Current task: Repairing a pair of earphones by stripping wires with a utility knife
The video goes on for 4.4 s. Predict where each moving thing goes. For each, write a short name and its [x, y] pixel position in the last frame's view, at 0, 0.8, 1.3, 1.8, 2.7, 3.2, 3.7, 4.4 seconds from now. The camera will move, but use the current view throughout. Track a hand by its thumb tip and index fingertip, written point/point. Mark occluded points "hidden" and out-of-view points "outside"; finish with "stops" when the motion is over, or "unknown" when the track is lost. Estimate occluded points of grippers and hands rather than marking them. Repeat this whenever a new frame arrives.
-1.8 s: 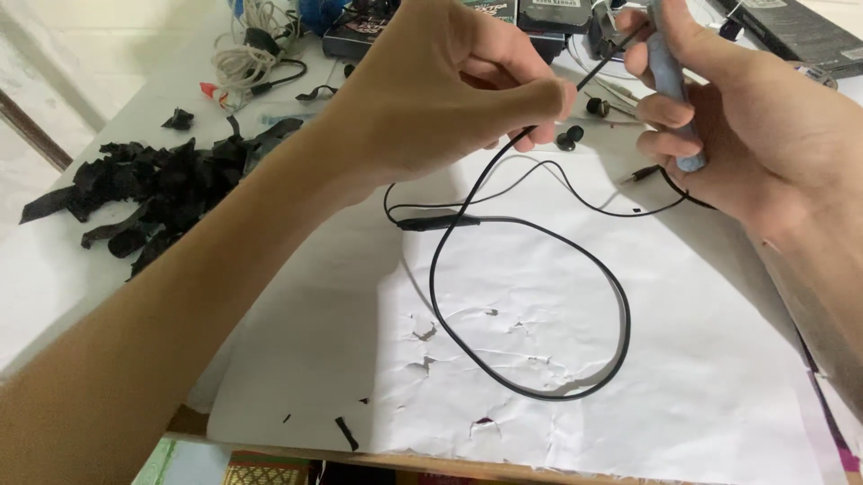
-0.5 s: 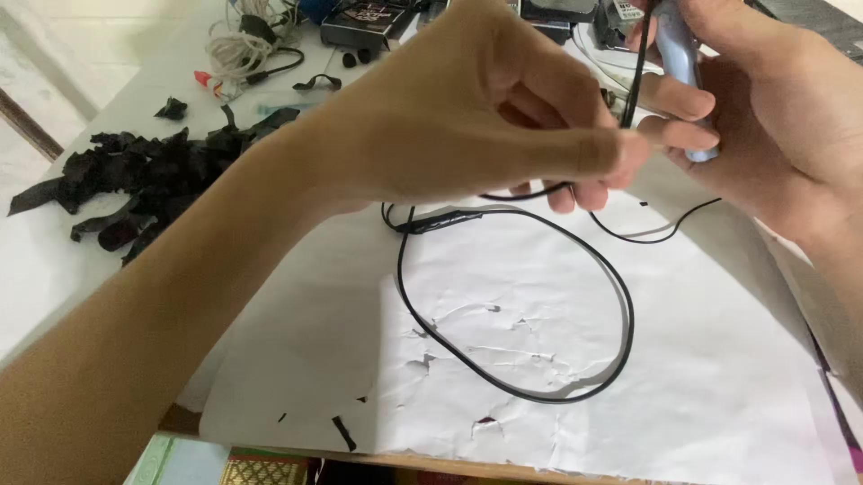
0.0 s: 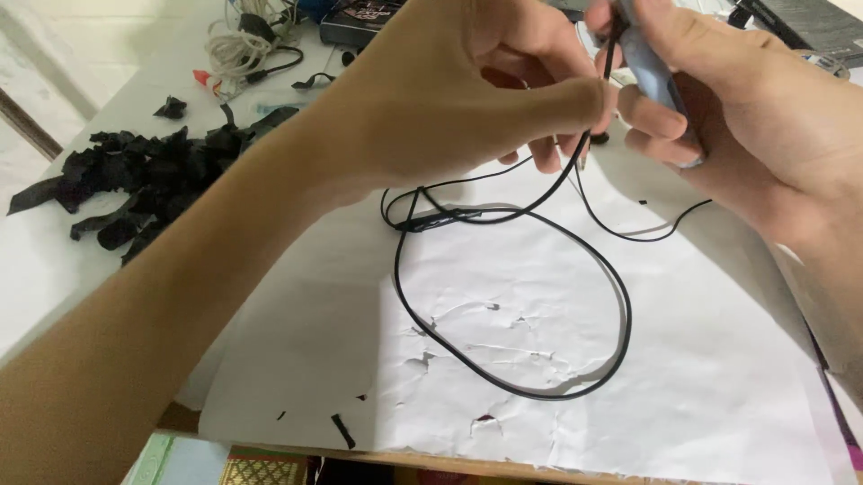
light blue utility knife: [653, 78] [675, 68] [651, 78] [668, 74] [601, 54] [592, 60] [625, 78] [584, 74]
left hand: [607, 107]/[583, 145] [589, 119]/[572, 148] [611, 68]/[585, 117] [592, 95]/[565, 139] [533, 22]/[561, 44] [544, 55]/[556, 45] [542, 43]/[545, 54] [497, 64]/[538, 26]
right hand: outside/[596, 36] outside/[630, 14] outside/[593, 61] outside/[628, 29] [581, 38]/[557, 64] [573, 44]/[553, 83] [600, 25]/[562, 39] [563, 45]/[550, 29]

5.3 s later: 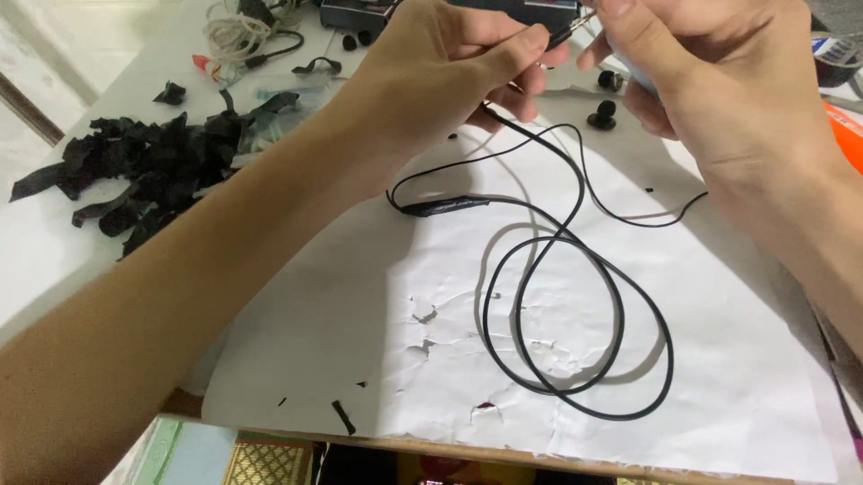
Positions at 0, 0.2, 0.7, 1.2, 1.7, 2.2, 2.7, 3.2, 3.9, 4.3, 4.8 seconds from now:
black wired earphones: [456, 203] [456, 203] [456, 203] [457, 205] [455, 206] [453, 203] [457, 206] [461, 208] [463, 204] [463, 208] [471, 212]
light blue utility knife: [634, 65] [604, 63] [602, 63] [601, 71] [609, 66] [638, 59] [631, 51] [640, 35] [646, 34] [659, 35] [615, 68]
left hand: [548, 30]/[562, 76] [558, 39]/[567, 70] [552, 45]/[568, 79] [562, 56]/[557, 66] [576, 51]/[573, 90] [558, 48]/[574, 87] [568, 41]/[571, 94] [568, 31]/[569, 86] [562, 8]/[525, 106] outside/[546, 21] outside
right hand: outside/[588, 61] [574, 24]/[561, 14] [574, 30]/[556, 32] [576, 38]/[550, 30] [588, 25]/[560, 82] outside/[589, 40] [597, 5]/[577, 64] outside/[597, 58] outside/[596, 62] outside/[611, 49] outside/[568, 63]

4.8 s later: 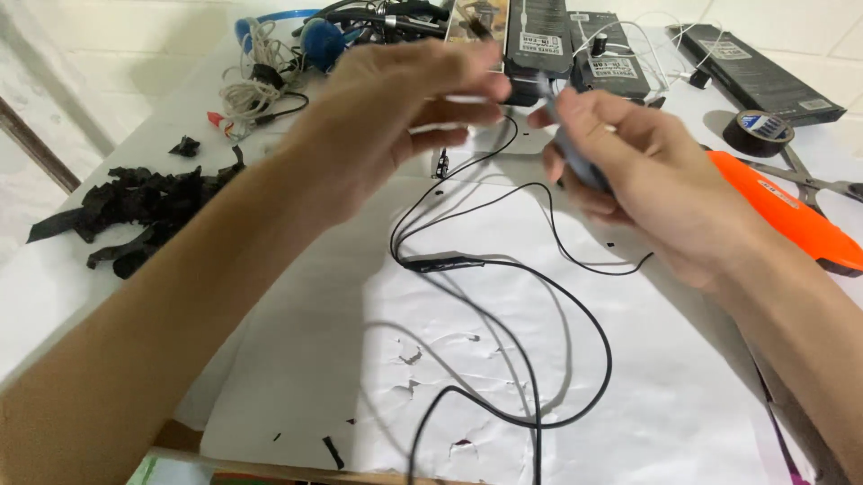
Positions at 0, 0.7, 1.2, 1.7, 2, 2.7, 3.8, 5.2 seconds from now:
black wired earphones: [453, 264] [459, 268] [468, 268] [470, 269] [472, 270] [509, 284] [496, 281] [499, 271]
light blue utility knife: [574, 145] [578, 149] [573, 144] [580, 178] [586, 173] [593, 167] [600, 155] [593, 161]
left hand: [490, 60]/[497, 81] [479, 92]/[484, 81] [521, 143]/[539, 127] [535, 130]/[526, 169] [541, 138]/[541, 163] [553, 125]/[545, 170] [540, 134]/[540, 162] [535, 134]/[530, 181]
right hand: [559, 93]/[537, 138] [540, 147]/[553, 158] [554, 109]/[550, 175] [548, 117]/[525, 170] [551, 107]/[533, 163] [559, 100]/[552, 156] [581, 81]/[549, 97] [567, 95]/[552, 159]

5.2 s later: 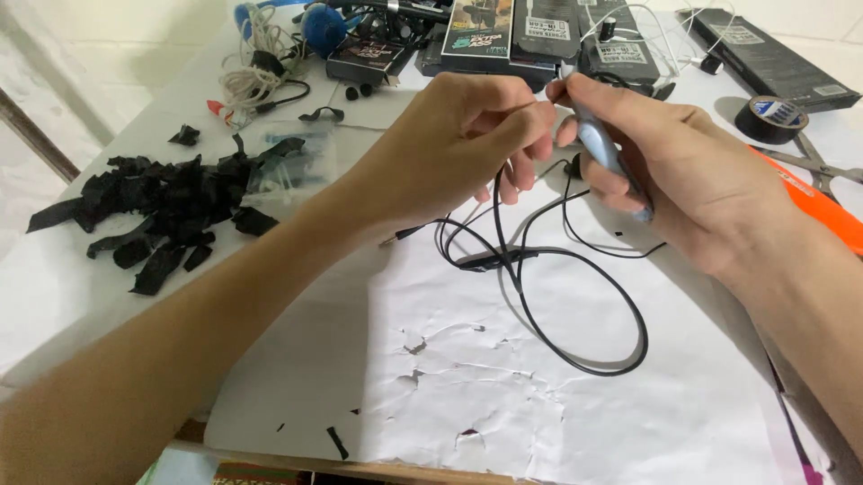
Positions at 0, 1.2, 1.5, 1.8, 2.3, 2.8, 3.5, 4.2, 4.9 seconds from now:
black wired earphones: [502, 259] [509, 251] [513, 249] [513, 249] [516, 252] [520, 259] [519, 260] [518, 257] [514, 253]
light blue utility knife: [599, 145] [597, 144] [601, 144] [624, 127] [598, 141] [611, 138] [633, 119] [599, 143] [592, 133]
left hand: [540, 116]/[533, 165] [549, 108]/[540, 160] [547, 112]/[536, 160] [543, 121]/[527, 173] [546, 105]/[541, 165] [548, 103]/[528, 157] [562, 153]/[540, 198] [535, 145]/[537, 167] [514, 167]/[527, 164]
right hand: [572, 76]/[557, 144] [574, 78]/[555, 128] [578, 74]/[564, 139] [612, 46]/[577, 63] [573, 77]/[553, 123] [591, 67]/[566, 97] [625, 39]/[591, 60] [577, 75]/[564, 154] [571, 103]/[557, 145]

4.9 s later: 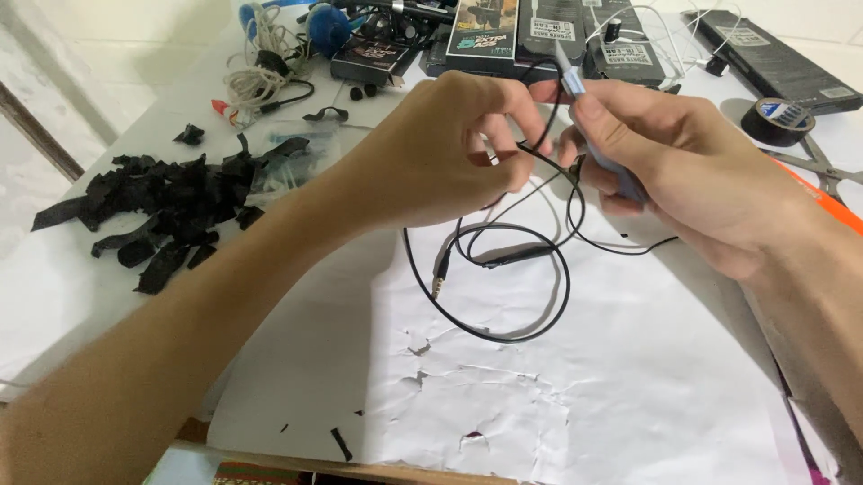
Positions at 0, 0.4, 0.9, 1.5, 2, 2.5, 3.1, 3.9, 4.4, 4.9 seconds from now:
black wired earphones: [518, 255] [517, 243] [512, 230] [508, 273] [510, 278] stops
light blue utility knife: [597, 135] [586, 125] [590, 130] [583, 141] [595, 137] [597, 131] [604, 133] [628, 129] [587, 127] [579, 130]
left hand: [519, 168]/[532, 166] [519, 149]/[543, 131] [489, 108]/[514, 73] [495, 122]/[512, 146] [503, 120]/[503, 149] [495, 117]/[496, 142] [493, 122]/[491, 153] [497, 128]/[492, 158] [524, 124]/[528, 148] [512, 97]/[513, 117]
right hand: [577, 105]/[562, 147] [575, 103]/[569, 107] [594, 81]/[553, 128] [568, 116]/[550, 131] [589, 103]/[554, 102] [568, 117]/[564, 128] [588, 95]/[584, 110] [610, 77]/[601, 115] [568, 111]/[545, 127] [564, 127]/[551, 115]

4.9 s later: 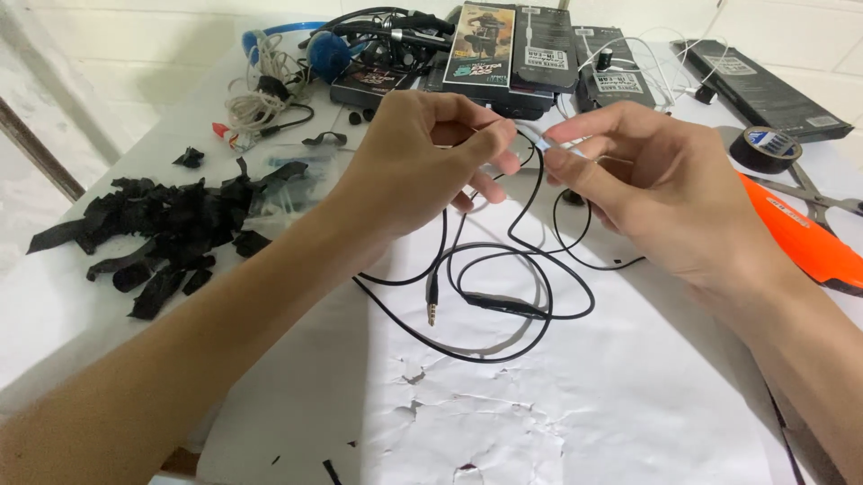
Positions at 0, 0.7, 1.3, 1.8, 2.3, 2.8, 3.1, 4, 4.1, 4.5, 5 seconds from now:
black wired earphones: [504, 304] [504, 304] [509, 294] [507, 292] [509, 293] [519, 283] [517, 244] [525, 273] stops
light blue utility knife: [574, 158] [575, 160] [596, 167] [595, 161] [597, 160] [609, 150] [625, 141] [600, 160] [606, 157] [600, 156] [607, 153]
left hand: [509, 126]/[510, 145] [511, 131]/[510, 141] [543, 120]/[545, 128] [541, 131]/[551, 141] [544, 122]/[542, 149] [552, 134]/[549, 159] [546, 132]/[555, 142] [556, 145]/[557, 172] [563, 149]/[569, 168] [550, 148]/[554, 175] [550, 142]/[544, 174]
right hand: [559, 155]/[547, 142] [569, 142]/[549, 154] [580, 117]/[539, 152] [573, 116]/[548, 143] [575, 121]/[564, 149] [585, 104]/[573, 155] [608, 88]/[590, 144] [574, 116]/[563, 175] [583, 116]/[571, 168] [575, 114]/[572, 168] [582, 110]/[577, 169]

